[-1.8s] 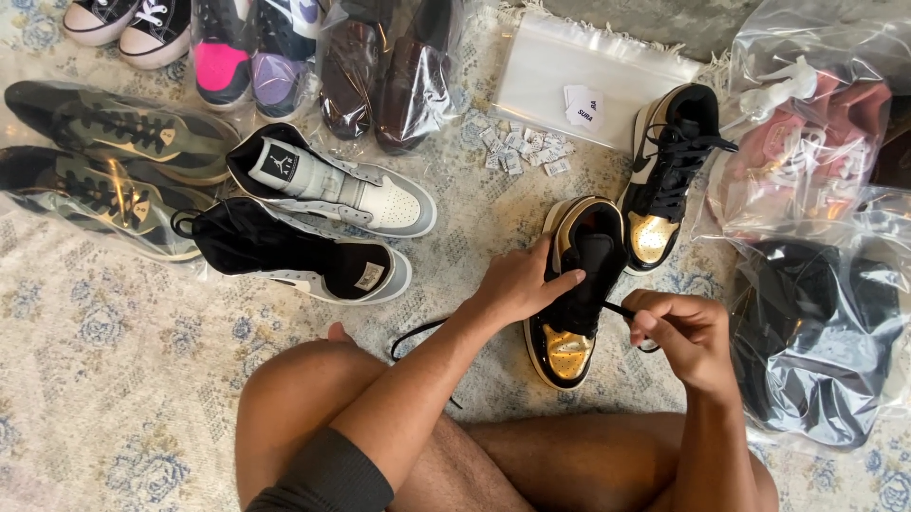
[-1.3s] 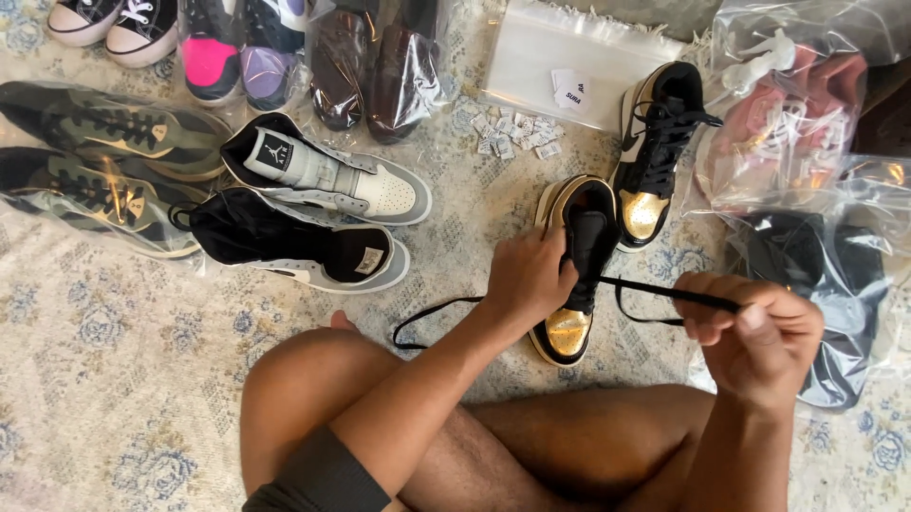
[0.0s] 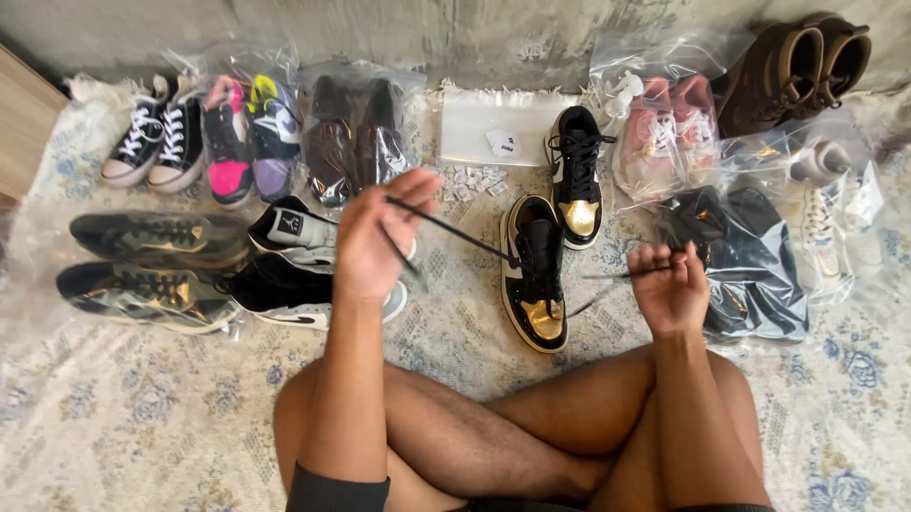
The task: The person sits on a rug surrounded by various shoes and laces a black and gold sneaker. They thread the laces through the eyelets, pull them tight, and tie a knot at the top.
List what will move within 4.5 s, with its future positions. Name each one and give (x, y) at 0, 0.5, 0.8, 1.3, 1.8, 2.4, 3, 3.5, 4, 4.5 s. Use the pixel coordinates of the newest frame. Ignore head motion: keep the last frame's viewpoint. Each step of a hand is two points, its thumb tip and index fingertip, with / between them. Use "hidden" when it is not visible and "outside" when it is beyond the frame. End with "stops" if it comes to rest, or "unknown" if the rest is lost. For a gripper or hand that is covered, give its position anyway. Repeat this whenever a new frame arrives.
black and gold sneaker: (535, 273) (535, 273) (535, 273) (536, 268) (535, 269) (535, 265) (531, 269) (532, 268) (513, 266) (524, 258)
black shoelace: (487, 249) (514, 278) (593, 252) (623, 180) (522, 225) (566, 207) stops
left hand: (374, 191)/(392, 180) (349, 205)/(362, 210) (401, 222)/(417, 228) (460, 238)/(471, 253) (469, 276)/(457, 281) (526, 254)/(508, 214) (521, 254)/(515, 230) (522, 257)/(514, 234) (519, 248)/(486, 243) (506, 233)/(485, 232)
right hand: (695, 242)/(683, 260) (585, 266)/(594, 264) (519, 305)/(530, 252) (547, 232)/(530, 218) (534, 227)/(524, 226) (541, 238)/(533, 236) (543, 242)/(538, 236) (539, 267)/(539, 214) (505, 293)/(529, 228) (537, 272)/(552, 193)

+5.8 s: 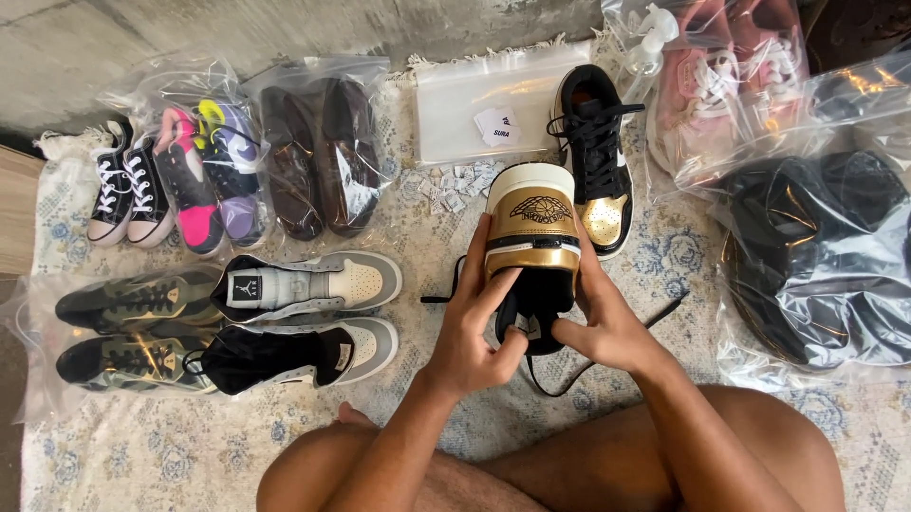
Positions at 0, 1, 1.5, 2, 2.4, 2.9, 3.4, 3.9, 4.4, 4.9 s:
black and gold sneaker: (532, 256) (550, 273) (528, 310) (536, 305) (548, 297) (534, 309) stops
left hand: (508, 328)/(534, 256) (554, 335)/(526, 234) (467, 253)/(440, 198) (488, 257)/(469, 205) (543, 294)/(500, 226) (518, 278)/(514, 253) (524, 281)/(509, 269) (522, 275)/(505, 283) (523, 282)/(505, 283) (521, 283)/(512, 272)
right hand: (563, 328)/(570, 208) (533, 296)/(571, 224) (525, 323)/(529, 254) (526, 317)/(541, 219) (521, 299)/(575, 212) (516, 305)/(517, 240) (548, 269)/(548, 258) (550, 267)/(550, 255) (550, 269)/(549, 255) (550, 291)/(549, 279)

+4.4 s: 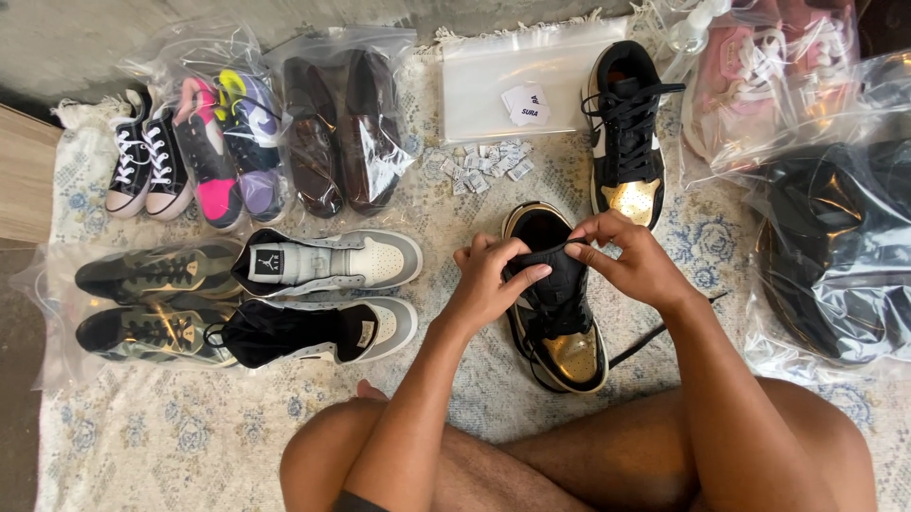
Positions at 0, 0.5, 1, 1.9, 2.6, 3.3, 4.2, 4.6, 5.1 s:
black and gold sneaker: (558, 300) (552, 298) (549, 293) (548, 292) (549, 291) (554, 288) (541, 289) stops
black shoelace: (561, 320) (561, 320) (540, 325) (541, 331) (543, 324) (580, 334) (545, 308) (557, 304) (554, 307)
left hand: (545, 265)/(525, 265) (544, 267)/(534, 255) (545, 265)/(537, 254) (548, 263)/(545, 262) (534, 265)/(541, 250) (547, 302)/(555, 300) (472, 357)/(470, 355) (481, 378)/(481, 357) (480, 322)/(481, 321)
right hand: (573, 252)/(573, 239) (574, 275)/(573, 262) (551, 321)/(546, 307) (552, 336)/(547, 314) (557, 394)/(562, 377) (637, 380)/(621, 384) (610, 280)/(621, 302) (640, 254)/(649, 283) (599, 279)/(610, 304)

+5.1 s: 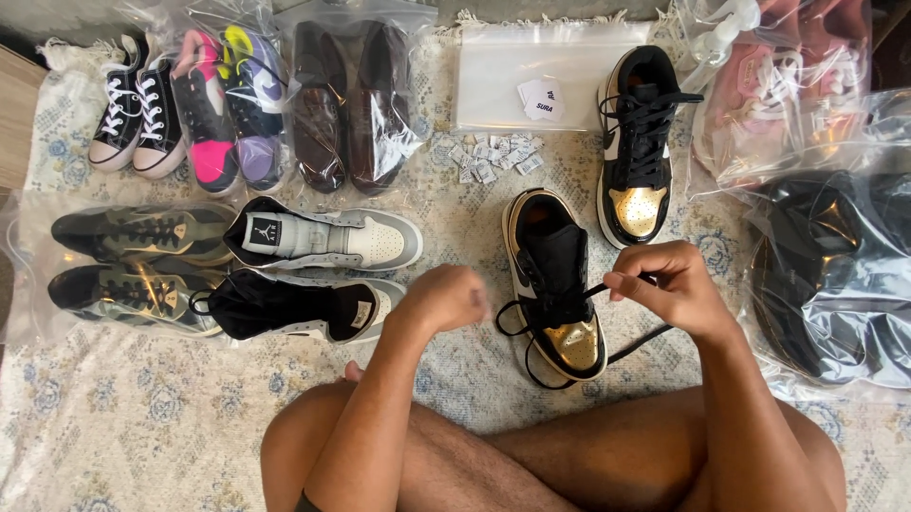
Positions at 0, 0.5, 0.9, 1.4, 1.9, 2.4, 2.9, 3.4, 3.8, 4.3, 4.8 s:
black shoelace: (562, 303) (575, 310) (540, 301) (516, 318) (523, 324) (538, 326) (549, 308) (553, 304) (555, 306) (560, 307) (568, 309)
left hand: (481, 313)/(480, 312) (562, 312)/(557, 310) (491, 335)/(489, 342) (495, 346)/(497, 353) (477, 340)/(484, 342) (538, 337)/(531, 303) (536, 298)/(526, 316) (536, 295)/(526, 303) (538, 296)/(530, 300) (545, 287)/(541, 288) (565, 287)/(555, 274)
right hand: (609, 278)/(619, 303) (593, 297)/(593, 310) (598, 286)/(584, 274) (543, 327)/(521, 294) (569, 324)/(557, 327) (550, 326)/(535, 325) (567, 245)/(562, 206) (564, 247)/(562, 237) stops

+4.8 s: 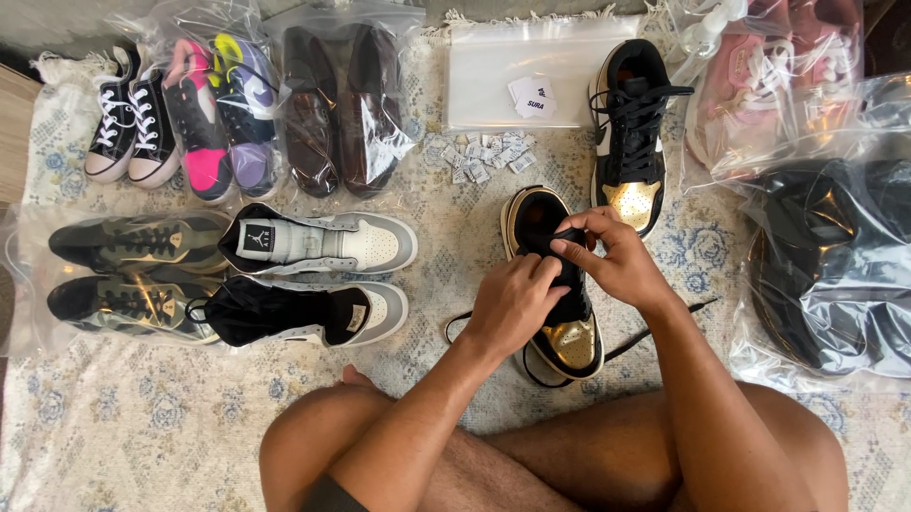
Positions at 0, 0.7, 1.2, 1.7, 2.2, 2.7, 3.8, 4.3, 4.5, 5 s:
black shoelace: (565, 307) (482, 317) (539, 277) (571, 228) (637, 275) (678, 294) (571, 296) (575, 298) (578, 298) (586, 294)
left hand: (562, 285)/(552, 272) (569, 277)/(562, 278) (536, 241)/(535, 240) (538, 245)/(552, 237) (519, 266)/(538, 255) (526, 271)/(541, 261) (533, 259)/(556, 229) (531, 257)/(538, 230) (536, 274)/(541, 241) (558, 284)/(545, 256)
right hand: (558, 249)/(557, 232) (562, 245)/(560, 233) (590, 263)/(556, 217) (578, 267)/(575, 269) (758, 259)/(742, 257) outside (559, 253)/(559, 227) (567, 253)/(572, 257) (571, 261)/(576, 265) (576, 249)/(570, 246)

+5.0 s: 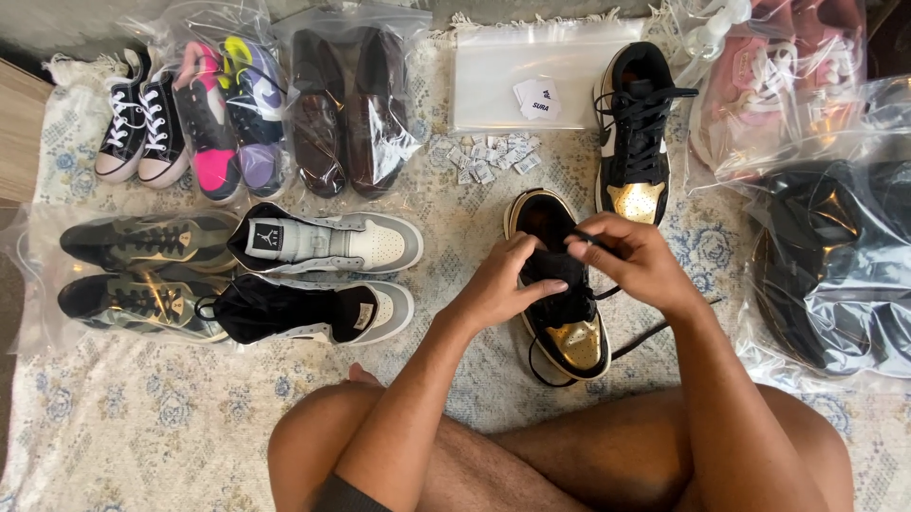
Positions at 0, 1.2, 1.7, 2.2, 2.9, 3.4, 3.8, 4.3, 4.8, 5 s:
black and gold sneaker: (558, 286) (556, 288) (558, 301) (532, 305) (535, 296) (540, 292) stops
black shoelace: (588, 294) (589, 297) (578, 315) (564, 314) (573, 294) (576, 309) (570, 316) (581, 309) (568, 314) (561, 314)
left hand: (560, 285)/(547, 258) (550, 276)/(535, 264) (565, 290)/(552, 252) (538, 293)/(543, 255) (537, 298)/(534, 264) (537, 302)/(535, 256) (554, 313)/(575, 294) (535, 327)/(535, 329) (542, 321)/(540, 332) (509, 331)/(506, 333)
right hand: (578, 251)/(571, 247) (616, 304)/(608, 302) (591, 312)/(597, 308) (588, 319)/(586, 318) (595, 291)/(596, 291) (599, 315)/(597, 319) (596, 331)/(592, 335) (623, 300)/(613, 302) (595, 309)/(590, 314) (611, 301)/(606, 306)

